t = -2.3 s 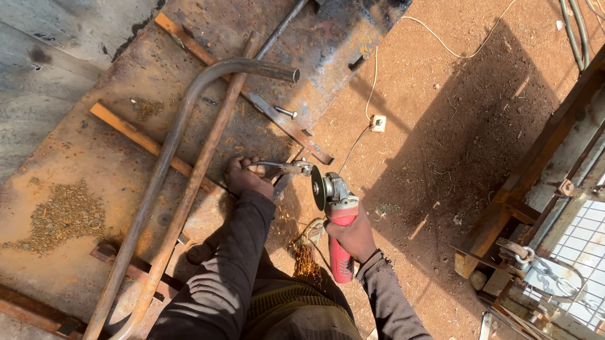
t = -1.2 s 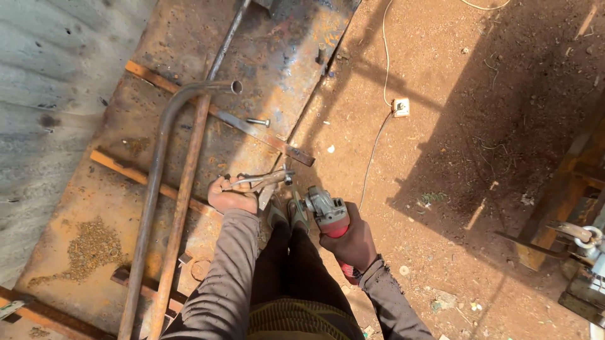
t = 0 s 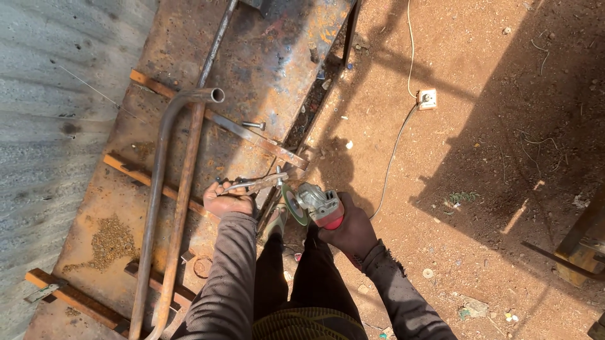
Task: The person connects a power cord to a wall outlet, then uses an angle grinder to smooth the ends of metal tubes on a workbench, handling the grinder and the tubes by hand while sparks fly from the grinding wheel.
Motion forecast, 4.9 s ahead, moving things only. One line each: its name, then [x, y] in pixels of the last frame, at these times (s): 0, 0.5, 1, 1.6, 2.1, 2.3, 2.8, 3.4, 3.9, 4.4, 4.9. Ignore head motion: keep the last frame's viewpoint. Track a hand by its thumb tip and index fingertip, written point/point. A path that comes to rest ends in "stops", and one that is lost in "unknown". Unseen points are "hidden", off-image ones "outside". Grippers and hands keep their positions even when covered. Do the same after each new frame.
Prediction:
red angle grinder: [327, 213] [328, 210] [325, 209] [322, 206] [325, 210] [325, 215] [322, 226] [332, 259] [347, 254] [361, 195] [332, 173]
locking pliers clamping a bolt: [255, 184] [255, 182] [255, 180] [255, 180] [255, 181] [255, 181] [257, 180] [273, 178] [273, 168] [278, 162] [275, 149]
left hand: [215, 183]/[216, 191] [215, 182]/[216, 190] [216, 183]/[216, 189] [216, 181]/[216, 187] [216, 181]/[215, 189] [215, 183]/[217, 186] [216, 183]/[219, 187] [229, 160]/[239, 162] [231, 150]/[229, 148] [242, 145]/[233, 145] [239, 133]/[231, 135]
right hand: [321, 234]/[332, 197] [321, 229]/[333, 194] [315, 228]/[330, 191] [314, 225]/[329, 189] [315, 232]/[332, 201] [313, 234]/[330, 200] [307, 238]/[326, 213] [318, 267]/[332, 241] [328, 257]/[341, 240] [350, 210]/[367, 186] [321, 197]/[346, 164]

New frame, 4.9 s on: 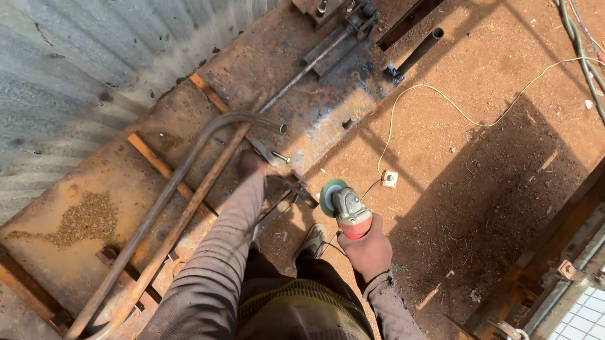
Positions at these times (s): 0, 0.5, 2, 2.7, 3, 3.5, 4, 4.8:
red angle grinder: [354, 218] [348, 200] [346, 163] [344, 160] [345, 159] [345, 161] stops
locking pliers clamping a bolt: [283, 181] [283, 186] [271, 176] [275, 173] [276, 173] [280, 172] stops
left hand: [257, 158]/[247, 157] [255, 156]/[245, 156] [251, 167]/[242, 167] [240, 150]/[239, 158] [247, 150]/[242, 154] [247, 146]/[245, 154] [247, 146]/[247, 156] [253, 146]/[244, 151]
right hand: [341, 235]/[366, 215] [335, 212]/[361, 196] [340, 171]/[351, 148] [340, 170]/[348, 152] [340, 168]/[348, 151] [339, 169]/[348, 156] [339, 171]/[348, 155] [340, 174]/[348, 157]

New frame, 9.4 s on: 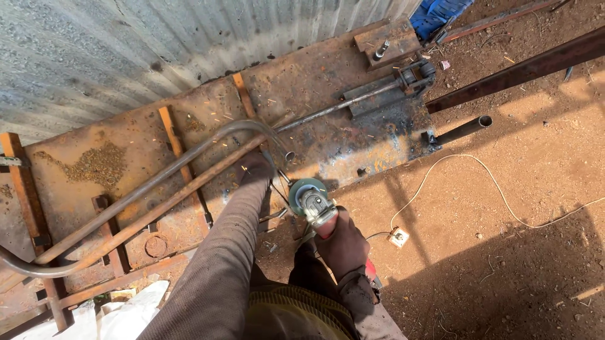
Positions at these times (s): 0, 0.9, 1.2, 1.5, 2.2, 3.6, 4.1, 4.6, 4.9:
red angle grinder: [325, 220] [322, 222] [332, 220] [357, 252] [303, 295] [342, 234] [346, 217] [326, 190] [324, 185]
locking pliers clamping a bolt: [281, 194] [285, 193] [285, 198] [265, 202] [217, 198] [252, 273] [243, 288] [211, 294] [191, 298]
left hand: [262, 153]/[254, 155] [261, 154]/[251, 154] [257, 153]/[248, 155] [222, 160]/[229, 159] [169, 147]/[183, 155] [317, 321]/[338, 320] [263, 320]/[254, 306] [234, 333]/[224, 334] [237, 330]/[225, 330]
right hand: [318, 230]/[334, 216] [315, 231]/[334, 216] [326, 235]/[345, 216] [342, 249]/[351, 241] [297, 297]/[291, 280] [350, 230]/[330, 218] [346, 200]/[338, 191] [309, 187]/[314, 178] [306, 181]/[316, 189]

